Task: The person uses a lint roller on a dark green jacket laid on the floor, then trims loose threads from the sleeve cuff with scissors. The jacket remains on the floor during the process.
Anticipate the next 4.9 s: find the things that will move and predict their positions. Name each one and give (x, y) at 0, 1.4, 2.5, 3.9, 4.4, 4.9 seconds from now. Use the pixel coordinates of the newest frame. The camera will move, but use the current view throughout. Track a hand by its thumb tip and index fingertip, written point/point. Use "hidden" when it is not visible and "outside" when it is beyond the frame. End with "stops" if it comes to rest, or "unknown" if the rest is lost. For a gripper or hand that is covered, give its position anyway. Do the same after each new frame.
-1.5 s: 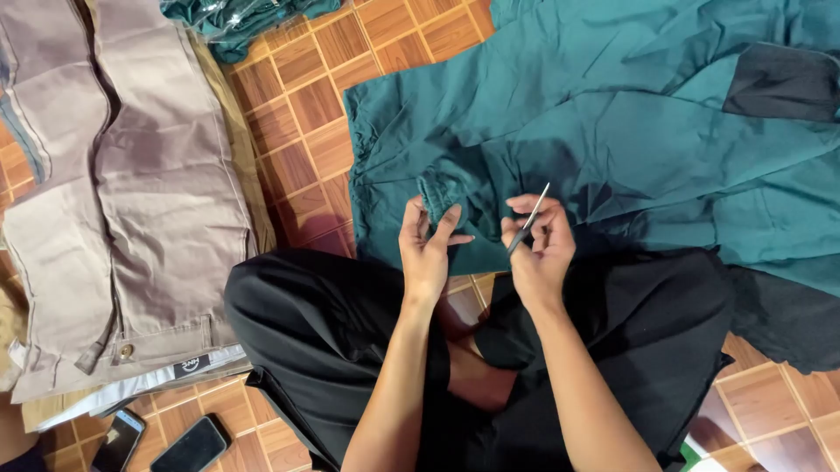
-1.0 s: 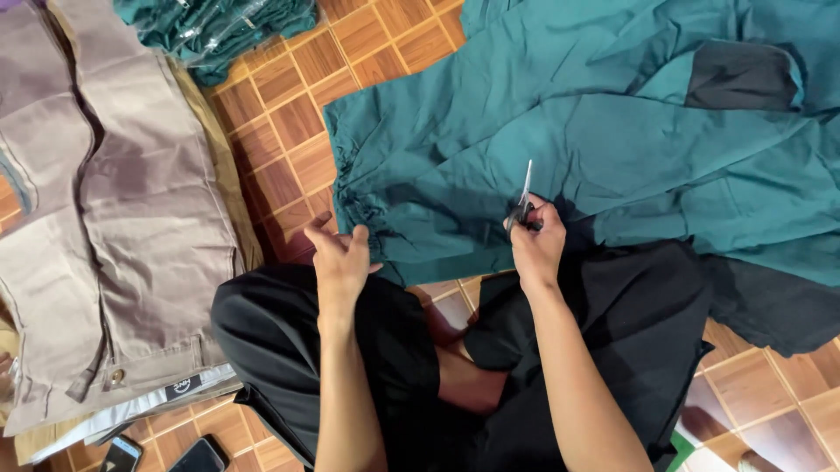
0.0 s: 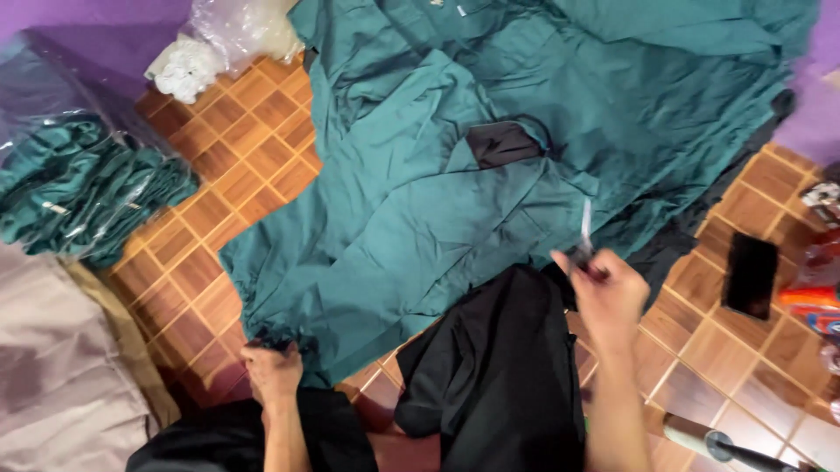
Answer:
dark green jacket: (499, 138) (473, 141) (398, 170) (477, 140) (453, 153) (436, 163)
left hand: (293, 345)/(257, 349) (286, 348)/(263, 346) (230, 278)/(216, 294) (234, 267)/(198, 271) (300, 301)/(267, 268) (305, 305)/(263, 266)
right hand: (560, 254)/(596, 287) (547, 182)/(552, 187) (428, 257)/(442, 267) unknown

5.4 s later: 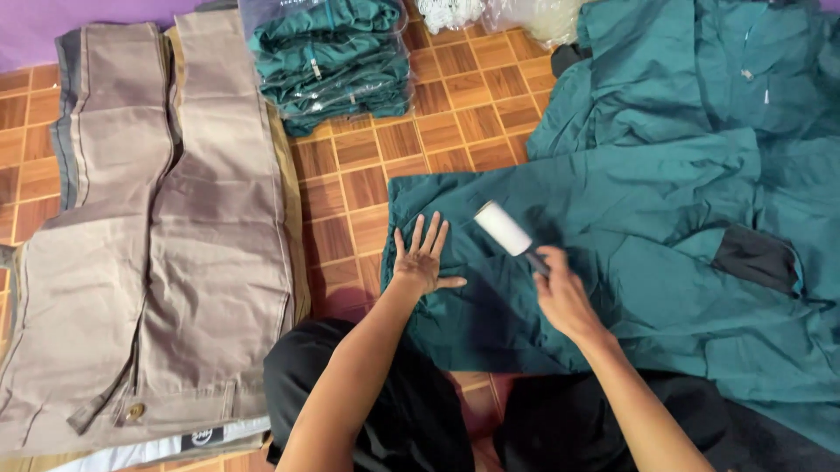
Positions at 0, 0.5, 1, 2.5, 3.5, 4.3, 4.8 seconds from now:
dark green jacket: (689, 229) (691, 224) (731, 226) (745, 224) (734, 228) (726, 227) (723, 229)
lint roller: (516, 241) (496, 240) (503, 230) (674, 213) (647, 228) (510, 216) (633, 189)
left hand: (464, 282)/(446, 222) (467, 283)/(447, 220) (470, 283)/(450, 222) (471, 283)/(452, 224) (470, 283)/(451, 224) (416, 196)/(377, 189) (402, 199)/(383, 201)
right hand: (535, 275)/(545, 251) (518, 257)/(521, 247) (520, 255)/(524, 242) (648, 245)/(642, 245) (627, 255)/(623, 253) (513, 241)/(515, 239) (648, 219)/(653, 212)

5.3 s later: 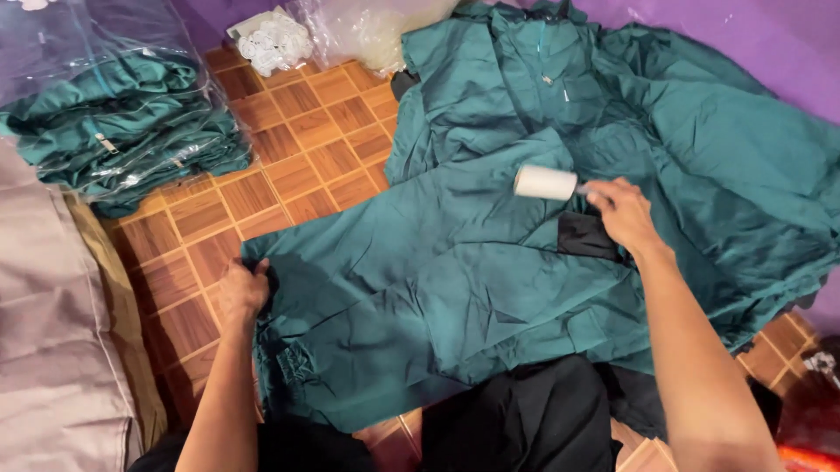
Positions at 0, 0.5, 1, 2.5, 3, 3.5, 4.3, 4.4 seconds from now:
dark green jacket: (564, 216) (562, 214) (565, 214) (524, 226) (546, 234) (584, 237) (503, 215) (482, 223)
lint roller: (562, 186) (578, 174) (576, 182) hidden hidden outside stops
left hand: (265, 261)/(244, 265) (262, 262)/(240, 265) (263, 262)/(239, 265) (248, 232)/(241, 244) (255, 291)/(252, 278) (276, 356)/(281, 338) (241, 297)/(246, 278) (227, 289)/(236, 267)

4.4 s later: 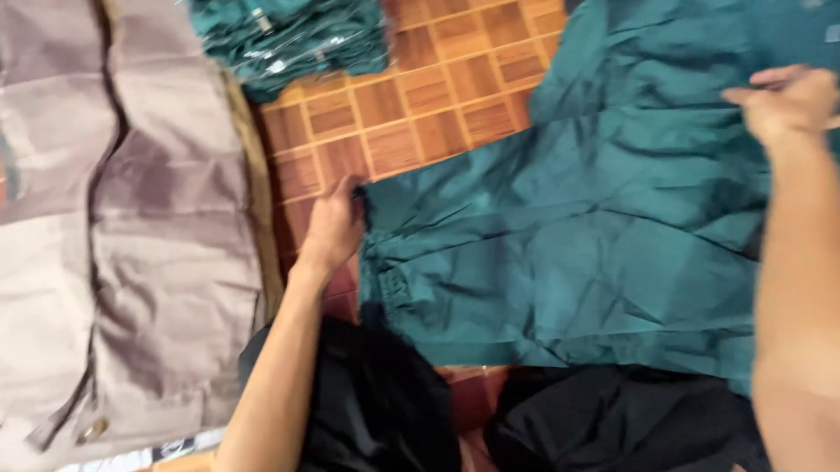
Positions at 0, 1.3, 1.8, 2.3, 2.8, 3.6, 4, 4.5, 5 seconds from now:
dark green jacket: (656, 197) (733, 218) (747, 223) (794, 246) outside (836, 340) outside (835, 371) (813, 364)
left hand: (353, 203)/(365, 182) (368, 263)/(360, 264) (383, 272)/(371, 236) (385, 263)/(370, 229) (440, 319)/(431, 259) outside outside outside outside
right hand: (719, 90)/(750, 82) (817, 291)/(832, 259) (830, 227)/outside (783, 370)/outside (829, 315)/outside outside outside outside outside

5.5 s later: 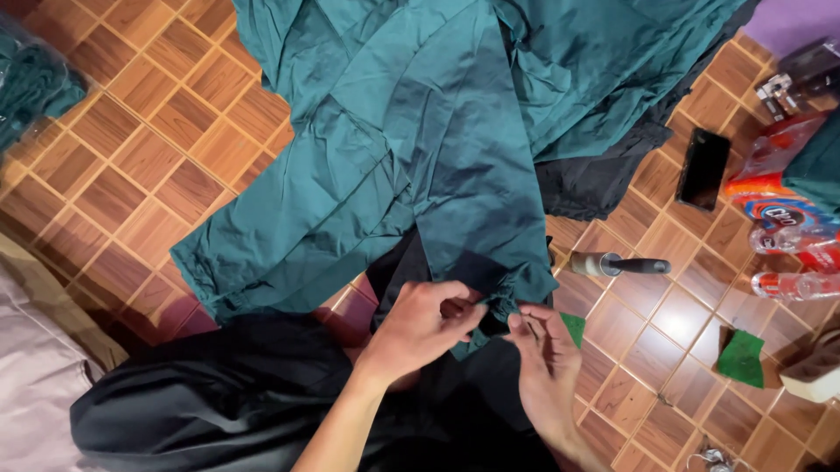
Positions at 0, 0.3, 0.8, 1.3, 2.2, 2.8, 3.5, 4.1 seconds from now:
left hand: (479, 314)/(478, 319) (478, 293)/(481, 296) (453, 275)/(453, 282) (447, 262)/(449, 267) (479, 265)/(480, 262) (471, 261)/(477, 257) (494, 278)/(487, 290) (527, 312)/(511, 301)
right hand: (516, 323)/(517, 317) (503, 327)/(510, 310) (540, 310)/(546, 311) (530, 307)/(533, 281) (536, 305)/(536, 295) (540, 300)/(531, 284) (545, 296)/(530, 276) (546, 297)/(535, 292)

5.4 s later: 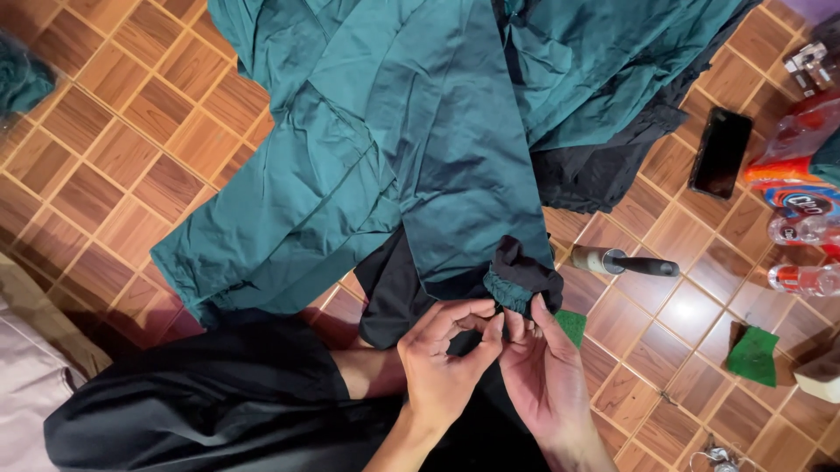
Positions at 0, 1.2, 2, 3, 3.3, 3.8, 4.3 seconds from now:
dark green jacket: (433, 105) (454, 109) (452, 105) (456, 103) (459, 102) (455, 107) (452, 110)
black-handled scissors: hidden (562, 251) (555, 258) (565, 356) (527, 323) (513, 312) (509, 310)
left hand: (498, 320)/(490, 305) (488, 302)/(489, 293) (474, 284)/(472, 278) (488, 264)/(491, 261) (479, 262)/(483, 258) (474, 268)/(476, 261) (474, 269)/(472, 265)
right hand: (539, 299)/(523, 279) (519, 321)/(516, 330) (548, 275)/(550, 275) (551, 385)/(552, 376) (520, 342)/(515, 365) (502, 328)/(503, 352) (499, 326)/(507, 351)

